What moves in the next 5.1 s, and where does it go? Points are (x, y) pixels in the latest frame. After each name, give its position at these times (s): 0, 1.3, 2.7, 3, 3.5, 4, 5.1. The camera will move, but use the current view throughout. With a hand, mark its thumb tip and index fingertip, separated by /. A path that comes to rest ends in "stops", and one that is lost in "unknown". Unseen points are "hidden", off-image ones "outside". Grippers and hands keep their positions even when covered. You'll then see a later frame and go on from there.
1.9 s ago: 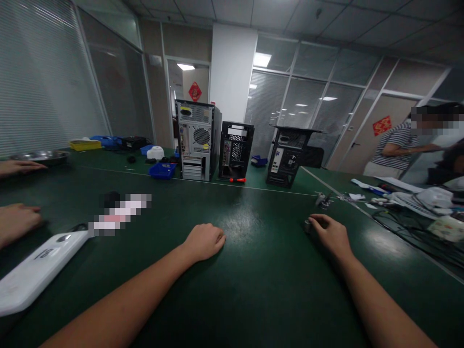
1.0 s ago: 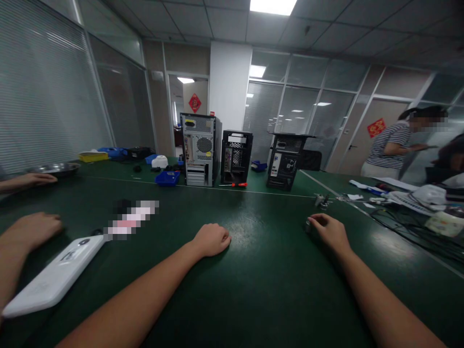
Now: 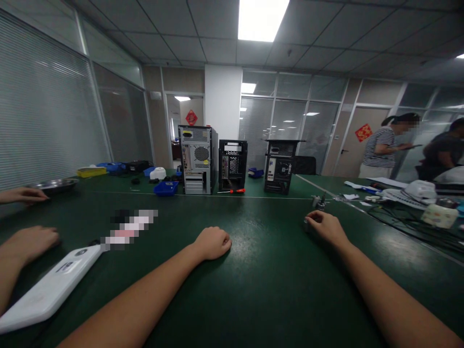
small cylindrical metal part: (307, 223) (267, 231) (255, 237) (276, 229) (301, 219) (304, 226) (304, 227)
left hand: (232, 241)/(223, 249) (237, 243)/(229, 246) (246, 244)/(240, 249) (229, 232)/(224, 237) stops
right hand: (308, 219)/(308, 218) (266, 235)/(258, 224) (258, 239)/(256, 238) (290, 219)/(288, 221) (300, 215)/(298, 214) (305, 220)/(303, 217) (301, 219)/(302, 221)

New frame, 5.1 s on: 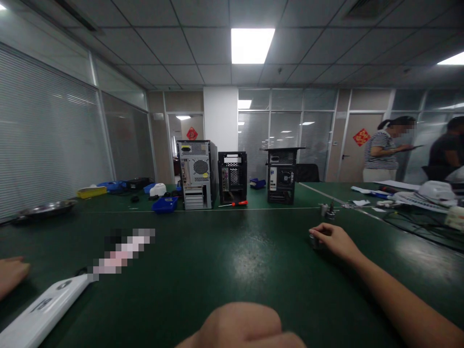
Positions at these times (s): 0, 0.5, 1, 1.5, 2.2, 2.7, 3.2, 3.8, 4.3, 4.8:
small cylindrical metal part: (315, 241) (312, 241) (315, 237) (311, 236) (243, 267) (253, 254) (248, 270) hidden hidden (331, 241)
right hand: (312, 231)/(312, 234) (311, 235)/(314, 238) (313, 234)/(310, 234) (310, 243)/(306, 234) (244, 275)/(235, 265) (257, 265)/(245, 247) (244, 274)/(244, 273) (309, 230)/(308, 233) (316, 226)/(314, 224) (334, 231)/(333, 231)

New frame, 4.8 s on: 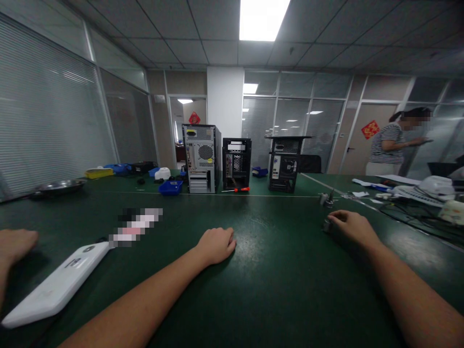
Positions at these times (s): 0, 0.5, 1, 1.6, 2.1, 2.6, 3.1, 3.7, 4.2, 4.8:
small cylindrical metal part: (327, 225) (326, 225) (326, 224) (324, 225) (325, 226) (318, 219) (247, 237) (262, 227) (254, 237) (291, 230)
left hand: (237, 241)/(230, 242) (237, 241)/(230, 243) (237, 241)/(230, 244) (237, 241)/(229, 244) (237, 241)/(229, 245) (237, 241)/(230, 245) (246, 242)/(242, 238) (245, 244)/(248, 239) (251, 244)/(243, 251) (239, 239)/(237, 239)
right hand: (331, 217)/(330, 217) (330, 216)/(331, 217) (328, 218)/(328, 217) (326, 219)/(328, 219) (325, 219)/(330, 223) (317, 224)/(314, 215) (257, 245)/(243, 232) (268, 235)/(257, 229) (254, 240)/(252, 239) (311, 216)/(310, 219)

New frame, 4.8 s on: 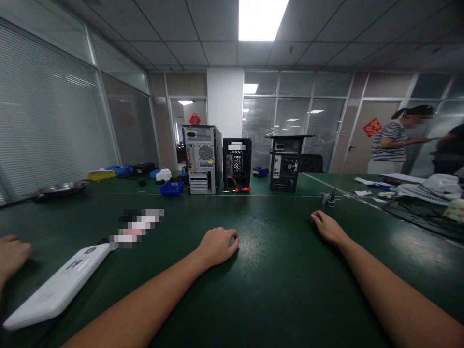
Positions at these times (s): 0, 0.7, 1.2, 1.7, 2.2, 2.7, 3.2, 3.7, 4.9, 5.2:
small cylindrical metal part: (292, 230) (324, 223) (323, 222) (325, 222) (324, 223) (321, 221) (320, 221) (319, 218) (321, 222) (319, 223)
right hand: (312, 215)/(311, 219) (330, 212)/(331, 209) (325, 215)/(323, 213) (325, 217)/(323, 214) (327, 216)/(326, 213) (321, 216)/(321, 214) (318, 214)/(318, 211) (318, 214)/(318, 212) (321, 215)/(321, 213) (319, 216)/(323, 218)

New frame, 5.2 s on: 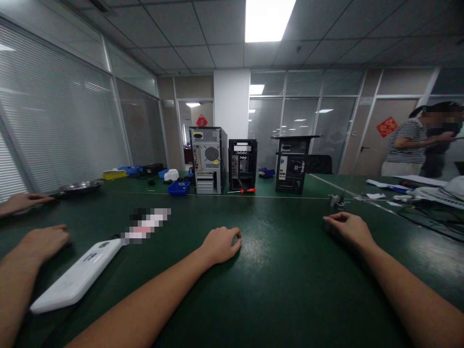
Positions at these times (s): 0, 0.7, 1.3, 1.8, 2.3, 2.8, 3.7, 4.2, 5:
small cylindrical metal part: (327, 225) (329, 226) (328, 224) (317, 219) (255, 245) (266, 229) hidden hidden hidden
left hand: (242, 241)/(240, 238) (242, 241)/(240, 238) (242, 241)/(240, 238) (242, 241)/(240, 239) (251, 244)/(249, 246) (248, 240)/(249, 240) (187, 215)/(173, 206) (195, 212)/(184, 200) (224, 229)/(219, 231)
right hand: (327, 218)/(331, 220) (328, 218)/(331, 222) (327, 219)/(323, 216) (312, 220)/(308, 208) (257, 252)/(246, 244) (264, 241)/(258, 228) (285, 227)/(285, 226) (306, 229)/(309, 230) (312, 222)/(312, 223)

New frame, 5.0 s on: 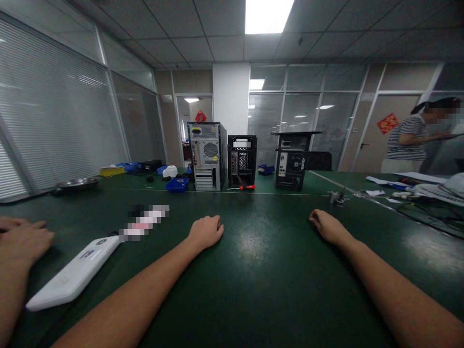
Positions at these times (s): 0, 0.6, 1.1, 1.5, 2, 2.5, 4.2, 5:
right hand: (311, 219)/(311, 220) (322, 212)/(319, 214) (327, 217)/(324, 215) (329, 216)/(326, 215) (326, 215)/(326, 216) (324, 215)/(324, 216) (325, 216)/(330, 219) (323, 221)/(323, 215)

